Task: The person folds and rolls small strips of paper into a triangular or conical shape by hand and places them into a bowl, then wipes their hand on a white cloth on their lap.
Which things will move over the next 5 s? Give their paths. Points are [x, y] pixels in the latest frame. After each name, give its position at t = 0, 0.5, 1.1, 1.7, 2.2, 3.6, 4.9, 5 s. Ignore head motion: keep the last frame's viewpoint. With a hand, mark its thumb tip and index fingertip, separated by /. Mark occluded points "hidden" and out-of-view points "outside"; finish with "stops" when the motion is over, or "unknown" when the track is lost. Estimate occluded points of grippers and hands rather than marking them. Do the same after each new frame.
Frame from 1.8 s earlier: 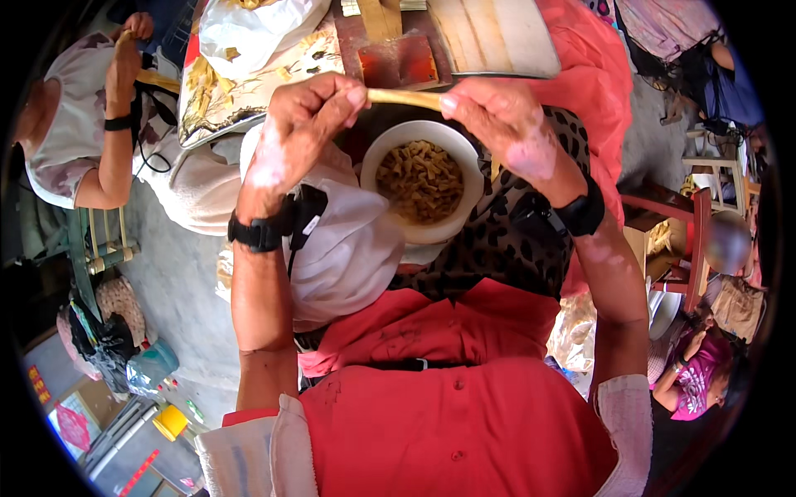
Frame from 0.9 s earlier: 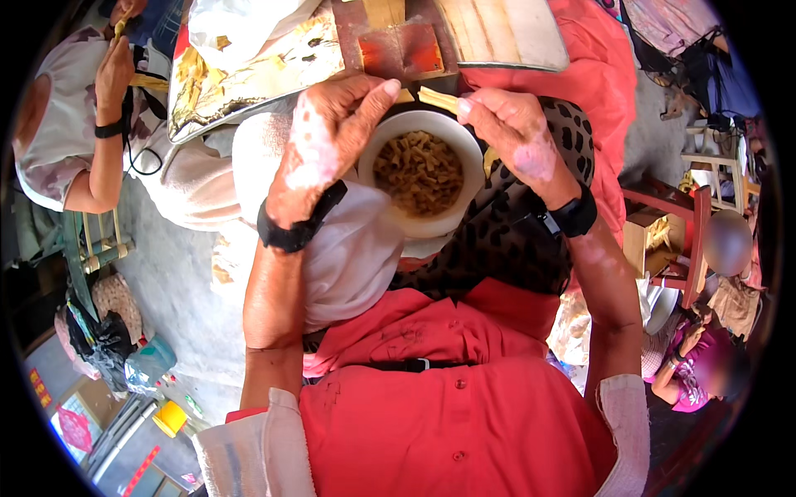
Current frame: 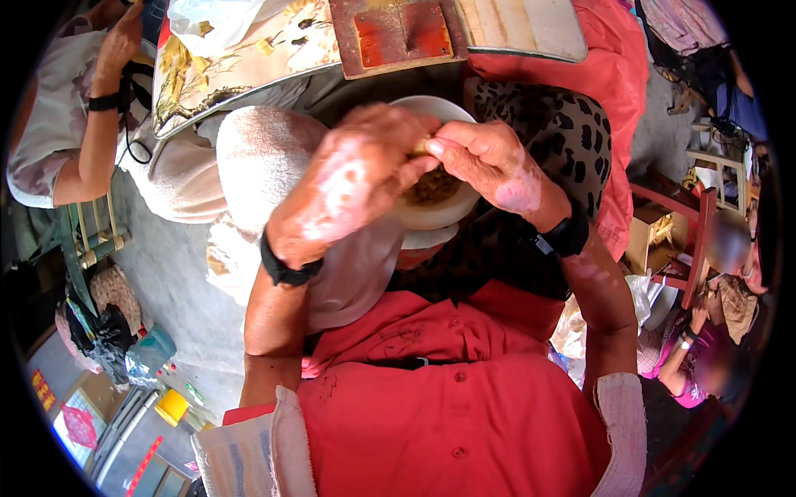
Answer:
long yellow strip: [422, 147] [376, 115] [443, 109] [444, 110] [428, 129] [445, 132] [435, 146] [436, 157]
left hand: [425, 159]/[426, 124] [267, 94]/[281, 130] [442, 158]/[450, 131] [417, 116]/[406, 89] [402, 145]/[430, 129] [439, 150]/[440, 145] [426, 151]/[441, 161] [424, 163]/[439, 166]
right hand: [438, 149]/[440, 154] [432, 147]/[433, 157] [449, 137]/[437, 159] [459, 122]/[438, 140] [438, 153]/[430, 159] [444, 162]/[441, 165] [451, 165]/[456, 146] [448, 179]/[460, 157]

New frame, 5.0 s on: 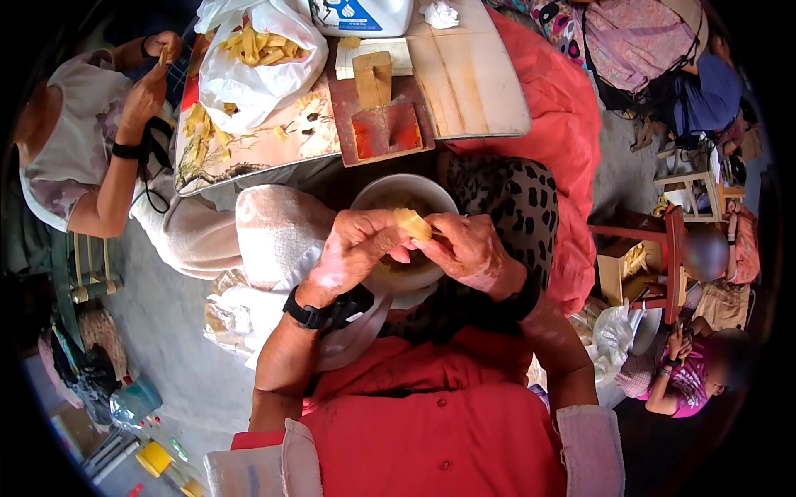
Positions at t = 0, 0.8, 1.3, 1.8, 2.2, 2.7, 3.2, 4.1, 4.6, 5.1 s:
long yellow strip: [413, 225] [431, 249] [396, 245] [392, 126] [427, 141] [422, 213] [388, 210] [392, 191] [419, 191] [426, 196]
left hand: [404, 229]/[415, 232] [429, 262]/[433, 229] [355, 244]/[357, 253] [360, 120]/[361, 137] [349, 129]/[350, 137] [412, 209]/[412, 199] [368, 206]/[366, 200] [360, 187]/[378, 190] [417, 230]/[427, 211] [402, 200]/[404, 190]
right hand: [423, 241]/[431, 224] [447, 252]/[445, 246] [434, 251]/[441, 250] [420, 131]/[426, 138] [440, 148]/[447, 158] [432, 216]/[432, 223] [412, 223]/[412, 227] [413, 222]/[409, 220] [425, 209]/[415, 225] [437, 199]/[427, 213]

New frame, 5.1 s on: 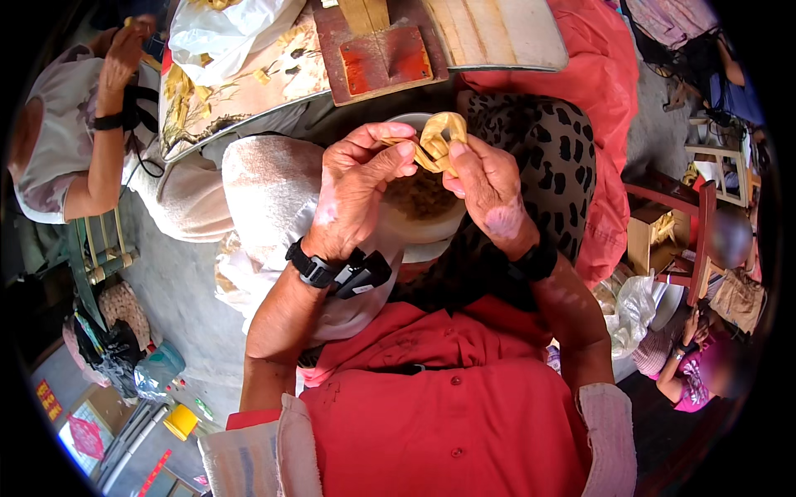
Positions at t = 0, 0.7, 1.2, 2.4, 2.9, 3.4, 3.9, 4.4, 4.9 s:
long yellow strip: [438, 139] [421, 151] [427, 157] [428, 192] [409, 190] [393, 51] [445, 94] [461, 109] [466, 110]
left hand: [407, 145]/[409, 132] [419, 161]/[427, 149] [428, 179]/[433, 159] [432, 215]/[439, 173] [365, 193]/[363, 190] [358, 51]/[358, 71] [357, 98]/[350, 103] [323, 156]/[317, 149] [317, 303]/[315, 289]
right hand: [452, 144]/[440, 160] [430, 166]/[432, 178] [440, 170]/[445, 173] [448, 198]/[449, 192] [455, 192]/[458, 189] [428, 54]/[440, 68] [467, 103]/[471, 116] [480, 122]/[480, 135] [482, 122]/[481, 135]

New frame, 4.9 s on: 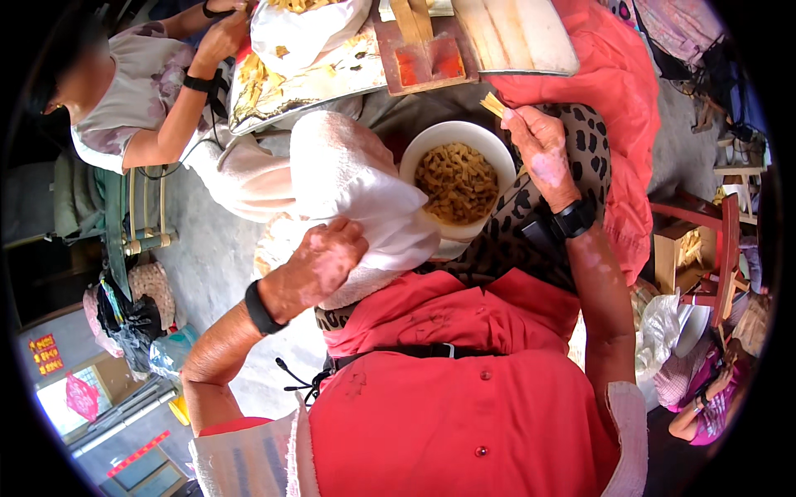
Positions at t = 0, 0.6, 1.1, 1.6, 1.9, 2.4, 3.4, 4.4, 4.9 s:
long yellow strip: [495, 106] [508, 107] [509, 110] [514, 110] [515, 109] [507, 107] stops
white cloth: [371, 224] [459, 430] [526, 388] [503, 406] [411, 359] [373, 197] [336, 170] [353, 208] [334, 207]
left hand: [355, 261]/[356, 247] outside outside outside [255, 335]/[323, 291] [350, 185]/[364, 160] [285, 198]/[296, 160] [297, 190]/[279, 193] [229, 196]/[237, 189]

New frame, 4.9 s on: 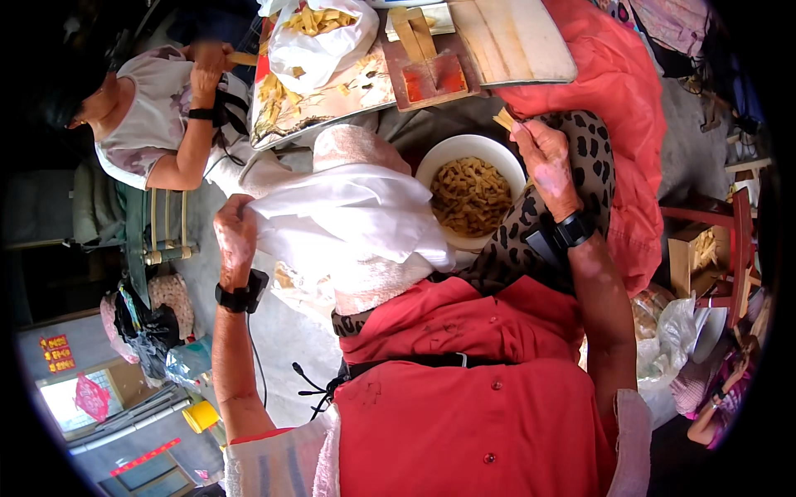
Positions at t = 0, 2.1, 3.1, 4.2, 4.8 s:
long yellow strip: [505, 119] [417, 133] [426, 154] [465, 128] [465, 126]
left hand: [248, 210]/[256, 204] [370, 195]/[391, 225] [381, 161]/[391, 141] [464, 151]/[472, 129] [467, 156]/[471, 137]
right hand: [515, 127]/[519, 138] [439, 143]/[441, 149] [450, 165]/[451, 174] [469, 143]/[459, 148] [475, 132]/[465, 155]

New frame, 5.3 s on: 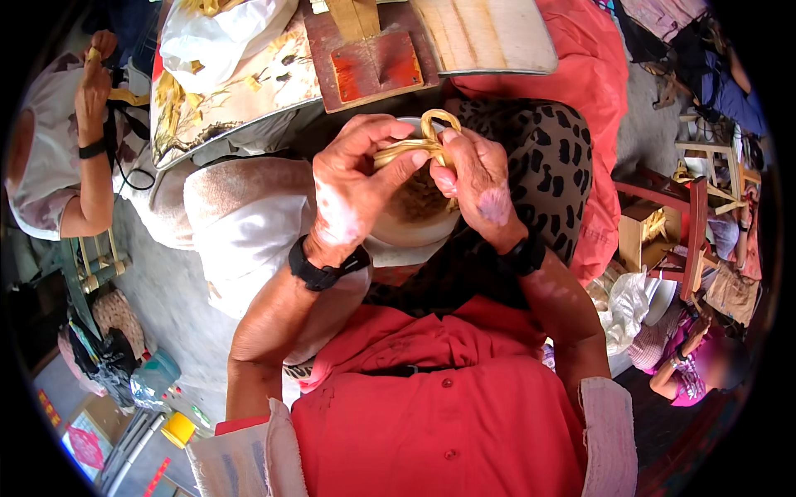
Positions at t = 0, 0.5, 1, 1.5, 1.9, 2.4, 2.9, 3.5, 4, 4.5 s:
long yellow strip: [428, 142] [419, 142] [420, 143] [416, 149] [424, 152] [409, 161] [400, 171] [415, 178] [377, 90] [384, 64]
left hand: [418, 159]/[408, 130] [401, 138]/[397, 122] [405, 145]/[412, 137] [403, 153]/[415, 140] [419, 172]/[426, 161] [398, 166]/[400, 177] [384, 182]/[392, 170] [401, 178]/[397, 179] [337, 76]/[344, 92] [349, 50]/[349, 65]
right hand: [448, 130]/[427, 145] [433, 146]/[412, 148] [424, 158]/[412, 166] [421, 153]/[408, 161] [429, 163]/[429, 161] [418, 179]/[422, 156] [426, 175]/[426, 166] [431, 180]/[433, 173] [412, 96]/[418, 101] [414, 63]/[428, 77]

